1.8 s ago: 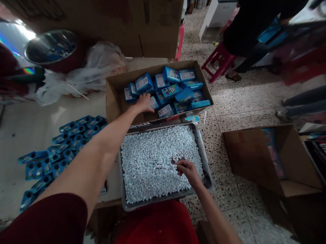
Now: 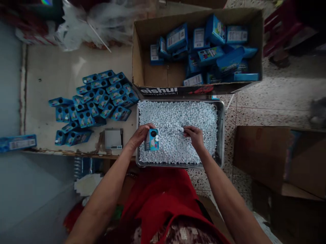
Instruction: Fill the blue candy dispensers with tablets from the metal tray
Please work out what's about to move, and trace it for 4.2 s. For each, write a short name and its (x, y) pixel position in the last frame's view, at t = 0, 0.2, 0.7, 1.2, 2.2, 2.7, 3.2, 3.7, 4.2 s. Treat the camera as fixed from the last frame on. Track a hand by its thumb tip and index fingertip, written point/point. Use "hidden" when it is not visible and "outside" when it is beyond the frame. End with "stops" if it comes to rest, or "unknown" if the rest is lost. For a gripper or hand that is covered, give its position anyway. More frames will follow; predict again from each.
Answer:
narrow metal scoop: (179, 131) (177, 133) (185, 142) (183, 137) (190, 148) (181, 138) (184, 135) (203, 132) (189, 127)
blue candy dispenser: (152, 140) (152, 142) (160, 145) (157, 148) (162, 148) (152, 144) (161, 141) (165, 134) (177, 142)
left hand: (151, 126)/(155, 132) (151, 124)/(152, 133) (167, 127)/(164, 137) (166, 133)/(162, 144) (174, 134)/(169, 141) (163, 130)/(158, 141) (171, 124)/(167, 133) (169, 117)/(170, 128) (173, 133)/(179, 136)
right hand: (184, 129)/(183, 128) (189, 132)/(189, 131) (192, 139)/(185, 139) (189, 136)/(189, 136) (207, 147)/(199, 144) (184, 136)/(184, 136) (197, 133)/(196, 132) (218, 140)/(216, 136) (191, 134)/(193, 133)

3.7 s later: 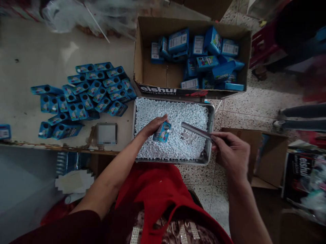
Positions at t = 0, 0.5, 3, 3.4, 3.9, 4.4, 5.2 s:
narrow metal scoop: (198, 131) (185, 127) (88, 69) (134, 107) (218, 136) (183, 122) (179, 128)
blue candy dispenser: (162, 131) (174, 140) hidden hidden hidden hidden hidden
blue candy dispenser: (178, 41) (178, 41) (178, 41) (178, 41) (182, 40) (155, 64) (151, 118)
bunch of blue candy dispensers: (99, 85) (99, 85) (87, 67) (84, 60) stops
left hand: (168, 117)/(167, 127) (172, 132)/(175, 134) (103, 77)/(93, 78) (111, 46)/(99, 35) (187, 52)/(182, 32) (162, 70)/(157, 55) (144, 117)/(146, 116)
right hand: (211, 139)/(209, 136) (186, 133)/(188, 132) (100, 71)/(101, 75) (147, 109)/(144, 113) (226, 142)/(223, 140) (184, 121)/(182, 121) (192, 127)/(189, 126)

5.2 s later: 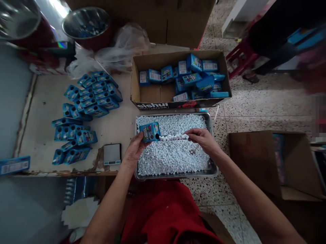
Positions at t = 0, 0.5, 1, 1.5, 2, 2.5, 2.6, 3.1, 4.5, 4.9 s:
narrow metal scoop: (176, 138) (178, 133) (179, 133) (184, 139) (177, 135) (184, 137) (190, 138) (178, 141) (180, 140) (176, 141)
blue candy dispenser: (150, 132) (157, 132) (166, 136) (148, 135) (155, 136) (165, 138) (163, 137) (151, 142) (156, 144) (161, 144)
left hand: (143, 132)/(145, 131) (151, 133)/(150, 128) (167, 139)/(168, 133) (151, 138)/(147, 131) (153, 139)/(156, 133) (162, 141)/(164, 134) (163, 141)/(163, 134) (152, 145)/(151, 138) (153, 149)/(155, 142) (156, 149)/(160, 142)
right hand: (187, 135)/(185, 135) (187, 131)/(184, 131) (188, 130)/(182, 132) (189, 139)/(187, 139) (189, 133)/(186, 133) (194, 137)/(188, 136) (205, 138)/(199, 137) (179, 141)/(177, 141) (191, 140)/(190, 139) (186, 139)/(182, 139)

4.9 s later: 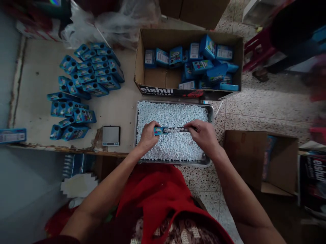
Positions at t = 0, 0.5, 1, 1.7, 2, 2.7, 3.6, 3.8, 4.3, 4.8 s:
narrow metal scoop: (177, 129) (204, 136) (176, 133) (191, 132) (183, 123) (181, 126) (177, 129) (180, 128) (198, 136) (176, 132)
blue candy dispenser: (160, 131) (126, 114) (108, 91) stops
blue candy dispenser: (202, 66) (202, 66) (202, 66) (171, 84) (153, 118) (152, 125) (157, 130) (162, 131) (161, 134) (150, 133)
left hand: (155, 135)/(160, 129) (130, 115)/(122, 110) unknown
right hand: (188, 128)/(183, 128) (214, 139)/(212, 139) (177, 133)/(175, 134) (203, 132)/(200, 134) (194, 124)/(193, 126) (193, 126)/(188, 126) (189, 128)/(186, 128) (191, 126)/(186, 127) (204, 135)/(202, 136) (184, 132)/(182, 131)

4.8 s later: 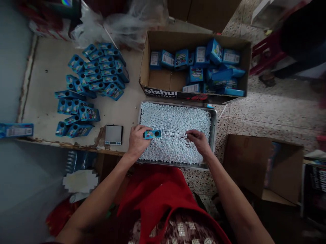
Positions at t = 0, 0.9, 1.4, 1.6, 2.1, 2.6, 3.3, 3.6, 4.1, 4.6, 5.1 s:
narrow metal scoop: (178, 135) (191, 132) (181, 133) (181, 132) (198, 137) (187, 136) (201, 142) (191, 142) (183, 136) (193, 130) (192, 131)
blue candy dispenser: (152, 134) (157, 131) (157, 132) (161, 132) (165, 134) (161, 131) hidden hidden hidden (113, 102) (113, 102)
blue candy dispenser: (222, 76) (222, 76) (222, 76) (222, 76) (222, 76) (222, 76) (222, 76) (222, 76) (212, 67) (165, 122) (162, 128)
left hand: (150, 136)/(152, 131) (158, 135)/(157, 128) (155, 135)/(156, 130) (162, 135)/(163, 130) stops
right hand: (187, 135)/(185, 134) (196, 133)/(195, 133) (193, 134)/(192, 133) (193, 131)/(188, 131) (205, 137)/(203, 136) (198, 137)/(196, 137) (214, 146)/(210, 146) (195, 144)/(191, 144) (190, 139)/(187, 138) (210, 133)/(207, 132) (204, 134)/(197, 132)

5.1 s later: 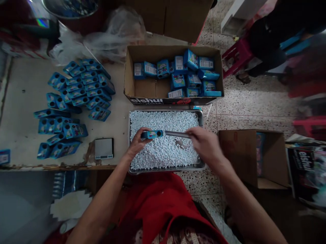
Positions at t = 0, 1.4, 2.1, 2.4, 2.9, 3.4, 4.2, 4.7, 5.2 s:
narrow metal scoop: (179, 134) (172, 134) (165, 138) (167, 136) (177, 137) (173, 137) (166, 138) (192, 150) (174, 142)
blue candy dispenser: (152, 135) (157, 136) (139, 144) (147, 140) (154, 137) (142, 141) (150, 140) (115, 116) (99, 111)
left hand: (152, 140)/(150, 132) (152, 141)/(156, 134) (139, 149)/(138, 141) (145, 145)/(147, 137) (154, 142)/(155, 135) (144, 146)/(142, 138) (149, 144)/(151, 137) (119, 119)/(112, 113) unknown
right hand: (190, 136)/(184, 135) (182, 132)/(175, 132) (169, 137)/(168, 138) (177, 135)/(176, 135) (191, 137)/(186, 136) unknown

